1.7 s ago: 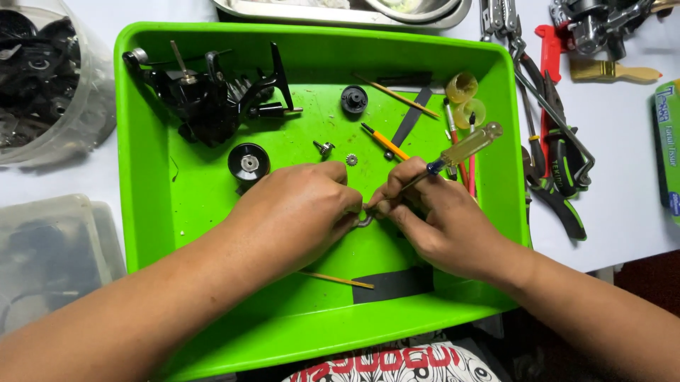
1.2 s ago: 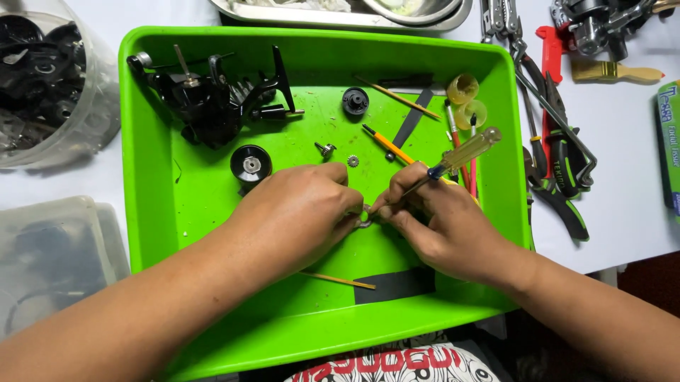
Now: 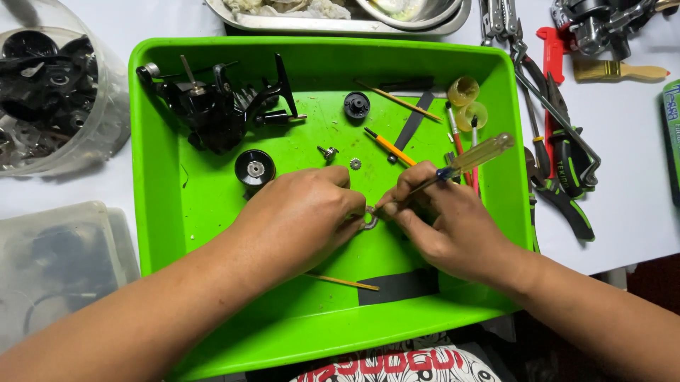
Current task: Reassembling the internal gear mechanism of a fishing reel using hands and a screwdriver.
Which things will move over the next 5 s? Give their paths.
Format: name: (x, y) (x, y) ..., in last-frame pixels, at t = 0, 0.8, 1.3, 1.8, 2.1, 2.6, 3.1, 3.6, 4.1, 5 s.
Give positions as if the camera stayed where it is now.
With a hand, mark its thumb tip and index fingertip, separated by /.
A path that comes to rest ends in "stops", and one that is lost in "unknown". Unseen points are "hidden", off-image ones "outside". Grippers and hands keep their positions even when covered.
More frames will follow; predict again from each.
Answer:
screwdriver with clear yellow handle: (445, 173) (449, 169) (447, 176) (444, 182) (447, 178) (461, 163) (446, 106) (421, 131) (413, 142) (416, 138)
small silver metal ring: (369, 218) (372, 217) (371, 218) (370, 219) (371, 218) (369, 206) (350, 187) (345, 188) stops
left hand: (358, 222)/(342, 222) (372, 223)/(347, 222) (370, 222)/(344, 221) (371, 223)/(343, 221) (371, 222)/(342, 221) (368, 210)/(341, 215) (347, 193)/(323, 196) (331, 191)/(324, 194) (331, 191)/(318, 195) (338, 185)/(315, 193)
right hand: (397, 211)/(400, 201) (397, 209)/(404, 199) (395, 215)/(400, 206) (394, 218)/(399, 209) (395, 214)/(402, 202) (398, 207)/(408, 196) (378, 161)/(395, 147) (367, 180)/(370, 166) stops

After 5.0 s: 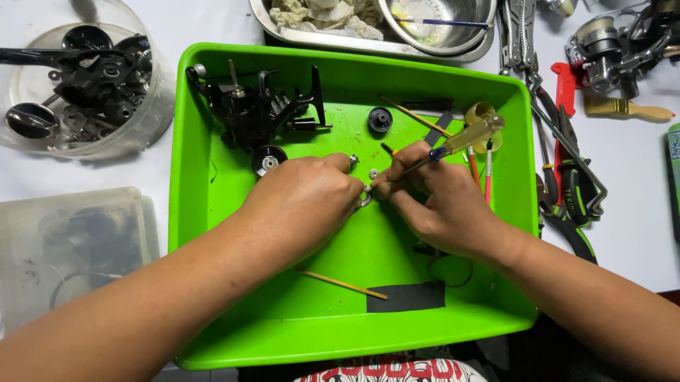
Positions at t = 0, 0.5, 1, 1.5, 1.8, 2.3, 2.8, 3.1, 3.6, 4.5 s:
screwdriver with clear yellow handle: (438, 153) (434, 159) (435, 158) (438, 155) (434, 158) (430, 159) (455, 148) (439, 154) (439, 152) (449, 149)
left hand: (359, 191)/(335, 196) (360, 189)/(336, 197) (360, 191)/(334, 198) (358, 194)/(333, 198) (355, 192)/(332, 201) (354, 191)/(332, 200) (360, 205)/(351, 191) (351, 202)/(346, 201) (348, 196)/(345, 200) (355, 199)/(349, 190)

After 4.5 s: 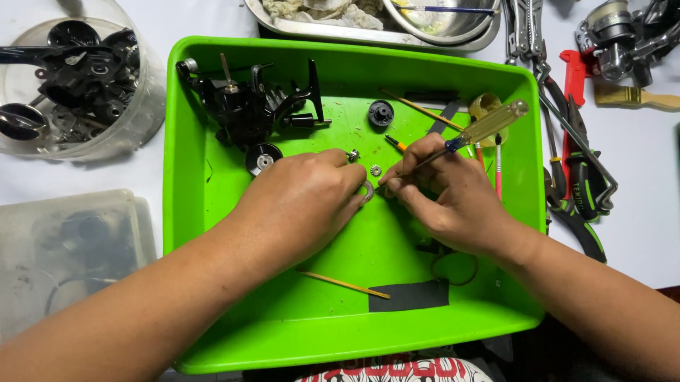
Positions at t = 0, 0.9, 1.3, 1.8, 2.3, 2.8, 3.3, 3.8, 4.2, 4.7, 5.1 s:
screwdriver with clear yellow handle: (453, 144) (448, 148) (448, 149) (446, 150) (441, 154) (440, 154) (441, 149) stops
left hand: (355, 197)/(349, 187) (349, 195)/(346, 199) (349, 192)/(345, 198) (349, 193)/(346, 199) (349, 190)/(344, 198) (347, 192)/(343, 199) (348, 191)/(342, 199) (350, 190)/(340, 199) (348, 189)/(340, 197) stops

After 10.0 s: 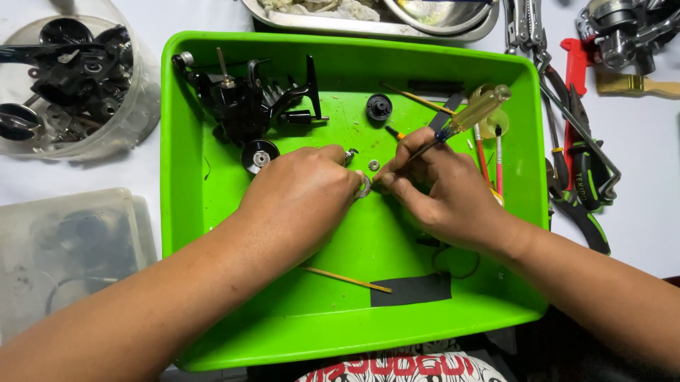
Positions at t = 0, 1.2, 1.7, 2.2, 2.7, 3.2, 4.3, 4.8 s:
screwdriver with clear yellow handle: (443, 134) (442, 133) (440, 133) (447, 127) (447, 126) (439, 129) (425, 153) (427, 147)
right hand: (386, 178)/(394, 168) (384, 177)/(391, 167) (385, 177)/(391, 165) (390, 173)/(397, 162) (390, 171)/(397, 160) (381, 177)/(388, 167) (379, 189)/(381, 177) (378, 187)/(383, 175)

